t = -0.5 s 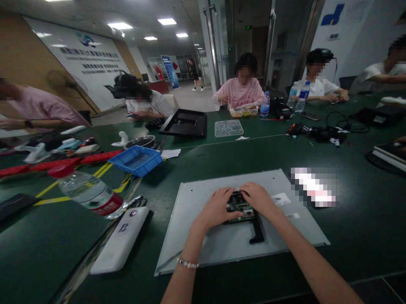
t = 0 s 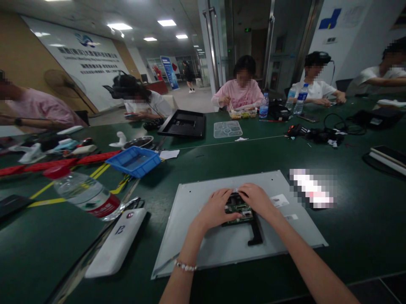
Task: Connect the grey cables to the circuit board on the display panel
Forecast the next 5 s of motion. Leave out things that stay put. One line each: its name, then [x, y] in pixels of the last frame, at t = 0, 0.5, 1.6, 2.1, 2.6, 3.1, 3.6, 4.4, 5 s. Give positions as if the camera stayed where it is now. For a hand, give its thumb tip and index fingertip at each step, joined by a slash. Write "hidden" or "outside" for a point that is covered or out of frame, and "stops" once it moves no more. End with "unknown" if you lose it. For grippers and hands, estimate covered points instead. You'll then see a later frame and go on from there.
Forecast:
grey cable bundle: [170, 261] [170, 262] [173, 259] [173, 260] [173, 258] [174, 257] [178, 256] [179, 254] [194, 242]
left hand: [240, 217]/[235, 191] [235, 204]/[234, 190] [230, 200]/[233, 194] [230, 200]/[233, 194] [230, 200]/[233, 194] [225, 194]/[231, 192] [226, 195]/[231, 196] [229, 194]/[230, 195] [254, 191]/[257, 189]
right hand: [241, 193]/[238, 194] [242, 190]/[238, 190] [242, 193]/[237, 193] [241, 193]/[237, 194] [242, 193]/[237, 194] [259, 187]/[254, 186] [266, 193]/[260, 192] [266, 192]/[260, 192] [264, 191]/[258, 189]

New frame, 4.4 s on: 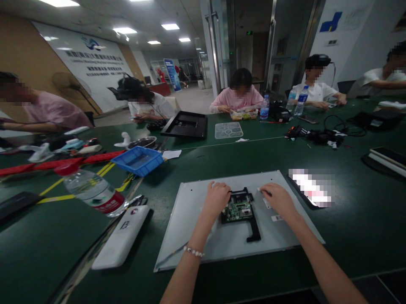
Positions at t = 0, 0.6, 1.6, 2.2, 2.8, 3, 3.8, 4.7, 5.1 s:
grey cable bundle: [180, 247] [196, 235] stops
small piece of pale tape: [258, 189] [256, 187] [257, 190] [257, 190] [241, 183] [235, 187] [237, 190] hidden hidden
left hand: [229, 192]/[230, 194] [253, 190]/[257, 188] [207, 196]/[211, 191] [208, 199]/[213, 195] [232, 190]/[237, 183] [231, 193]/[237, 187] [235, 195]/[241, 193] stops
right hand: [265, 191]/[260, 191] [263, 190]/[257, 188] [264, 193]/[258, 190] [261, 193]/[257, 189] [245, 182]/[242, 182] [240, 187]/[237, 187] [241, 190]/[239, 190] stops

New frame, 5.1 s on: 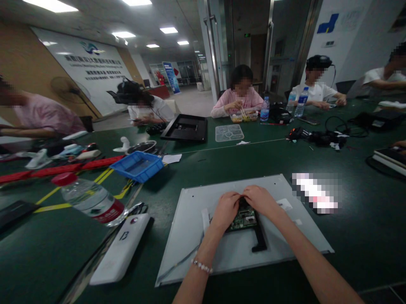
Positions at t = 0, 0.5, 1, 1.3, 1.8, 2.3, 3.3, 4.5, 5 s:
small piece of pale tape: hidden hidden hidden hidden hidden [260, 193] [261, 192] [262, 194] [245, 192]
right hand: [247, 195]/[244, 198] [247, 195]/[246, 199] [247, 196]/[247, 199] [246, 196]/[244, 198] [258, 188]/[254, 188] [265, 194]/[259, 190] [266, 192]/[262, 185] [267, 196]/[262, 196] [249, 194]/[244, 194]

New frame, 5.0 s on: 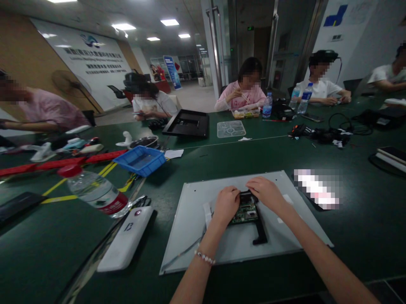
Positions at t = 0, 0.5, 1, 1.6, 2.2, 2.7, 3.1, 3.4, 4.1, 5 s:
left hand: [238, 195]/[242, 195] [236, 196]/[241, 189] [237, 195]/[241, 190] [237, 195]/[241, 190] [236, 196]/[243, 190] [235, 195]/[241, 190] [248, 204]/[260, 202] [257, 214]/[262, 214] [258, 219]/[261, 217] [258, 218]/[262, 216]
right hand: [251, 189]/[246, 189] [246, 193]/[242, 194] [246, 193]/[242, 194] [247, 190]/[242, 190] [274, 191]/[268, 186] [276, 201]/[273, 202] [265, 210]/[263, 209] [264, 210]/[261, 209] stops

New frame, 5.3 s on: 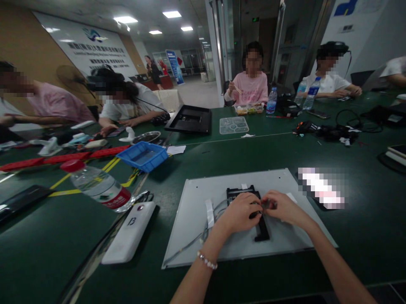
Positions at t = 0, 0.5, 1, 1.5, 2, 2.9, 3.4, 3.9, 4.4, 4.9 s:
left hand: [260, 216]/[264, 214] [259, 212]/[266, 205] [235, 191]/[239, 185] [233, 192]/[236, 190] stops
right hand: [267, 211]/[262, 207] [272, 201]/[271, 202] [274, 191]/[270, 188] [248, 189]/[245, 190] [262, 177]/[258, 176] [264, 180]/[261, 181] [249, 190]/[245, 191] stops

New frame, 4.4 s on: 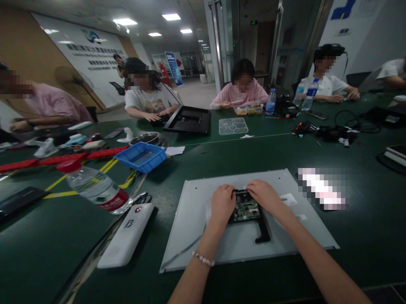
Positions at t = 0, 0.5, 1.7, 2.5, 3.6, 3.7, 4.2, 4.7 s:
left hand: [233, 193]/[235, 191] [233, 193]/[236, 191] [232, 192]/[235, 191] [233, 193]/[235, 191] [246, 201]/[239, 192] [245, 202]/[239, 192] [244, 202]/[240, 192] [238, 191]/[240, 185]
right hand: [249, 191]/[246, 192] [249, 190]/[245, 190] [247, 190]/[243, 188] [259, 180]/[255, 179] [250, 187]/[246, 186] [246, 188]/[243, 188] stops

